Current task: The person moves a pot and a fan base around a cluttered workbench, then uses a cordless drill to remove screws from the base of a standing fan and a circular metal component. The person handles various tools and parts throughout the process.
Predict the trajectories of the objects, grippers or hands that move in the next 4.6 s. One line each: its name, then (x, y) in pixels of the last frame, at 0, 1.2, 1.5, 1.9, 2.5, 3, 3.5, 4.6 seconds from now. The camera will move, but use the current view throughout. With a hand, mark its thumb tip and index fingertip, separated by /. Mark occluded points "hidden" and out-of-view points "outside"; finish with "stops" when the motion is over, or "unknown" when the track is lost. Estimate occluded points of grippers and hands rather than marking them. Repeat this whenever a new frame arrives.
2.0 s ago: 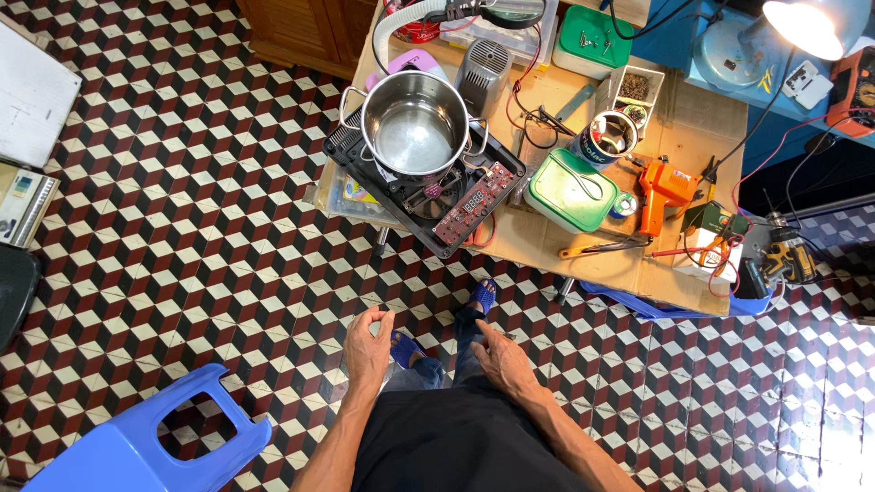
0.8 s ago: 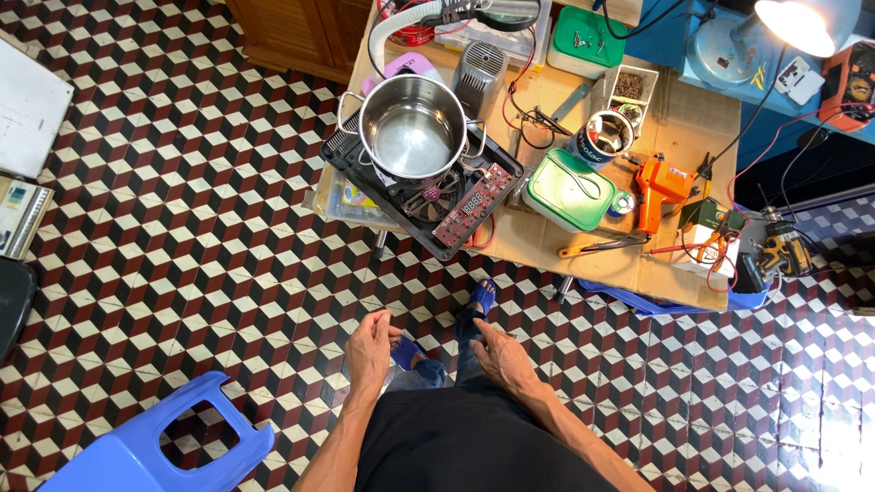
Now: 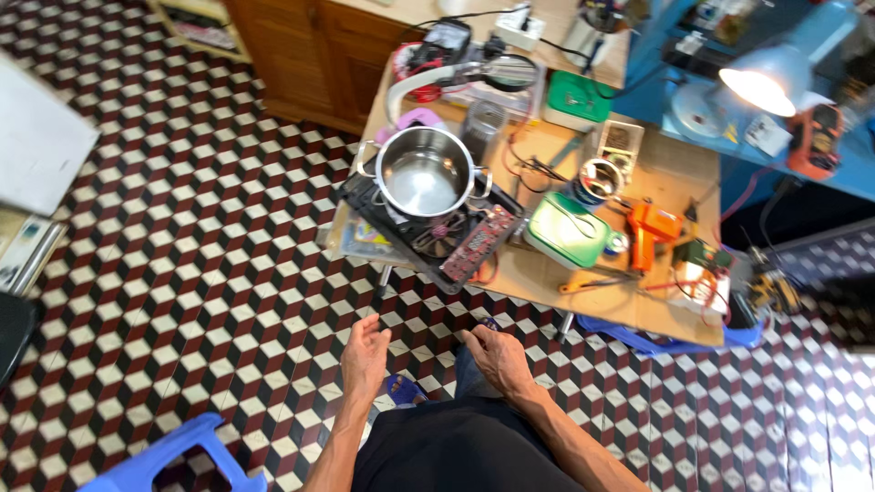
black power cord with plug: (379, 99) (379, 99) (379, 99) (379, 99) (379, 99) (379, 99) (379, 99) (383, 121)
left hand: (387, 327)/(377, 316) (444, 298)/(421, 291) (458, 282)/(425, 276) (429, 262)/(430, 272) (491, 173)/(487, 175) (525, 44)/(520, 29) (490, 49)/(489, 24) (481, 46)/(477, 23)
right hand: (467, 336)/(474, 344) (534, 224)/(524, 205) (524, 215)/(514, 196) (516, 211)/(509, 200) (553, 168)/(545, 168) (561, 63)/(564, 59) (516, 37)/(524, 23) (518, 36)/(523, 35)

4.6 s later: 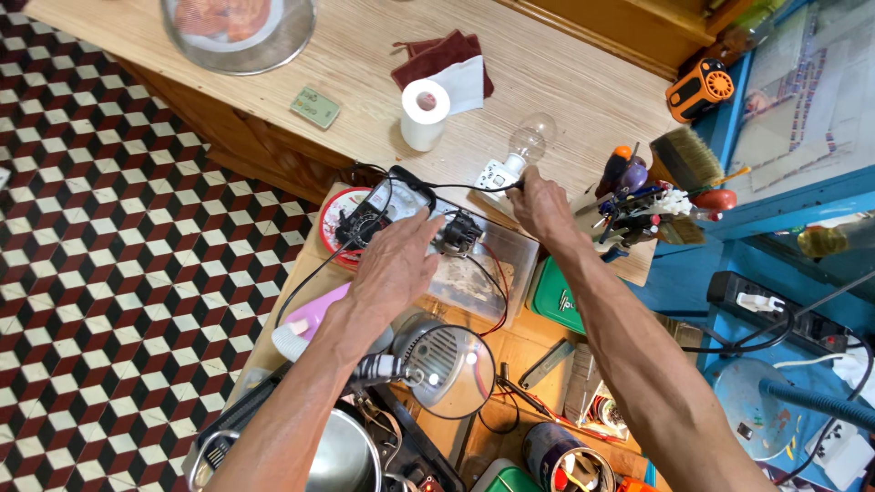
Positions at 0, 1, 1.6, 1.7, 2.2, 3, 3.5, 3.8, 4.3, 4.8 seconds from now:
stainless steel pot: (317, 458) (317, 458) (285, 460) (266, 469) outside (94, 401) outside outside outside outside
black power cord with plug: (308, 280) (287, 280) stops
left hand: (434, 260)/(435, 218) outside outside outside outside (98, 442)/(130, 416) outside/(147, 481) outside outside outside
right hand: (516, 194)/(524, 189) (411, 480)/(414, 454) (372, 481)/(360, 457) outside/(349, 471) outside (120, 491)/(132, 457) outside outside outside outside

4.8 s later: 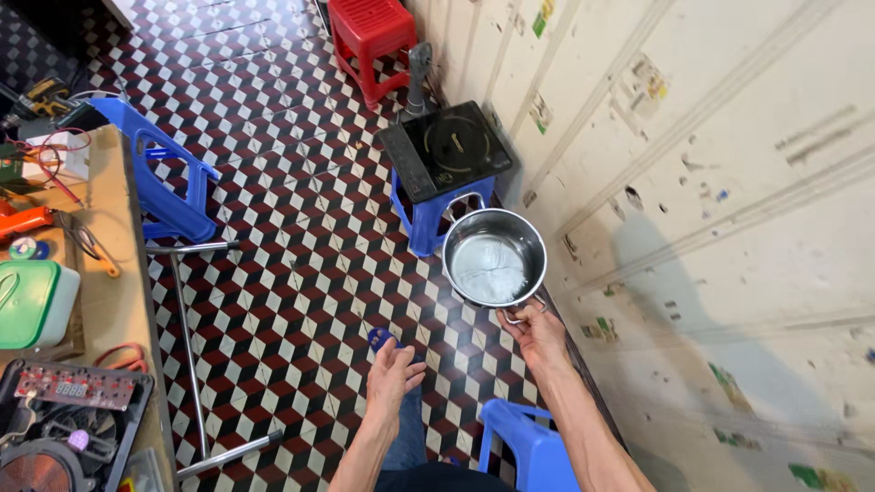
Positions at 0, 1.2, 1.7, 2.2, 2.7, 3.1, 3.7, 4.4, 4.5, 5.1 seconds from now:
stainless steel pot: (494, 257) (474, 154) hidden hidden hidden hidden hidden hidden hidden hidden
opened black induction cooker with copper coil: (66, 437) (66, 437) (66, 437) (66, 437) outside outside outside outside outside outside
left hand: (408, 348)/(391, 340) (406, 240)/(405, 242) (306, 362)/(301, 360) outside (101, 473)/outside (92, 469)/outside outside outside outside outside
right hand: (518, 315)/(515, 296) (489, 198)/(479, 183) (407, 258)/(399, 258) (293, 329)/(286, 320) (168, 323)/(165, 318) (81, 346)/(78, 349) (75, 428)/(82, 427) (79, 447)/(94, 438) (75, 450)/(89, 440) (115, 422)/(129, 411)

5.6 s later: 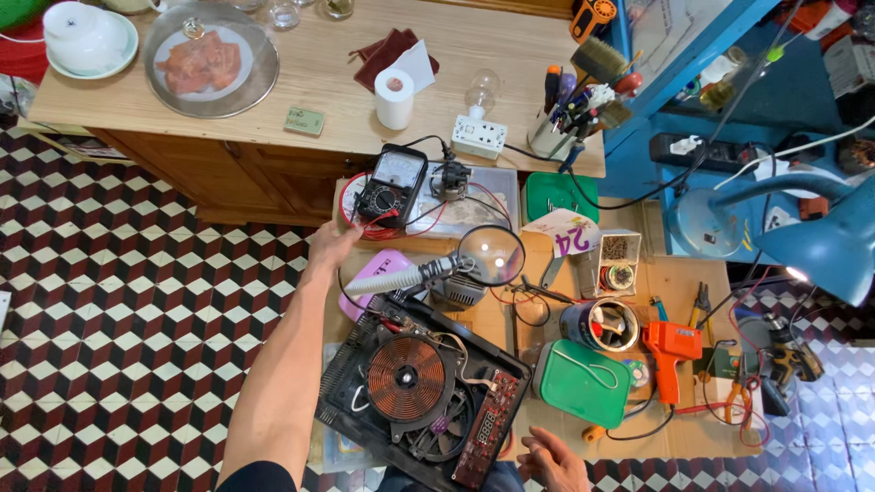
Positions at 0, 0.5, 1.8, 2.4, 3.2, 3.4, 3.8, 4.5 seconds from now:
opened black induction cooker with copper coil: (421, 392) (421, 392) (421, 392) (421, 392) (421, 392) (428, 392) (432, 396) (564, 483)
black power cord with plug: (339, 260) (350, 233) (230, 340) (484, 353) (535, 370) stops
left hand: (361, 225)/(341, 226) (360, 217)/(362, 221) (207, 304)/(235, 302) (388, 399)/(406, 376) (474, 471)/(484, 426) (378, 353)/(336, 335) (393, 353)/(379, 351) unknown
right hand: (537, 442)/(535, 431) (531, 185)/(526, 175) (403, 426)/(396, 420) (454, 433)/(452, 425) (528, 436)/(536, 421) (516, 434)/(528, 438) (541, 435)/(521, 423) outside

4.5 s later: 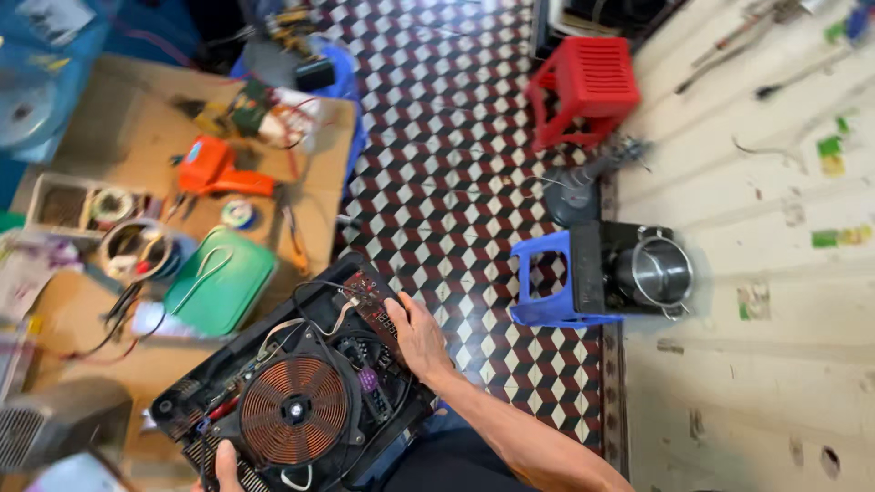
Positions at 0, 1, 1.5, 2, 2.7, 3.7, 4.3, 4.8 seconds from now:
opened black induction cooker with copper coil: (304, 390) (544, 87) (586, 23) (617, 16) outside stops
right hand: (393, 304)/(402, 293) (685, 1)/(679, 15) outside outside outside outside outside/(417, 7) (275, 94)/(252, 108)

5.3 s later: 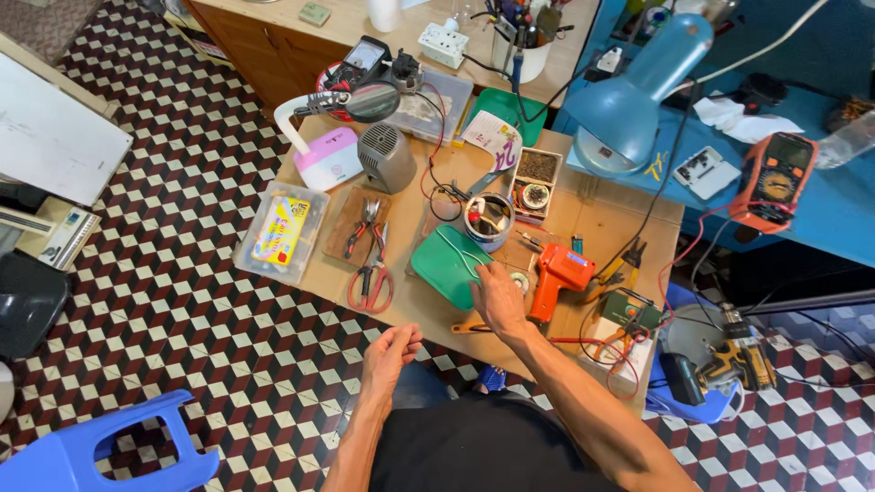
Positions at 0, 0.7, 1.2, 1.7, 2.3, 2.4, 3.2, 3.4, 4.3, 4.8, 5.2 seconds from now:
plastic box with green lid: (450, 267) (450, 267) (455, 281) (446, 238) (485, 209) (481, 218) (502, 234) (505, 226) (522, 237) hidden hidden
thin white looped wire: (463, 254) (406, 254) (406, 215) (406, 215) (406, 215) (406, 215) (406, 215) (406, 215) hidden hidden hidden
left hand: (405, 328)/(416, 330) (386, 237)/(392, 239) (437, 261)/(435, 253) (409, 230)/(409, 241) (470, 182)/(474, 199) (468, 190)/(473, 212) (488, 209)/(492, 220) (488, 202)/(490, 215) (525, 243)/(530, 231) unknown
right hand: (471, 286)/(476, 273) (398, 251)/(408, 248) (471, 302)/(478, 312) (462, 246)/(487, 241) (509, 215)/(514, 222) (506, 224)/(514, 234) (526, 242)/(531, 250) (529, 233)/(534, 237) outside outside outside

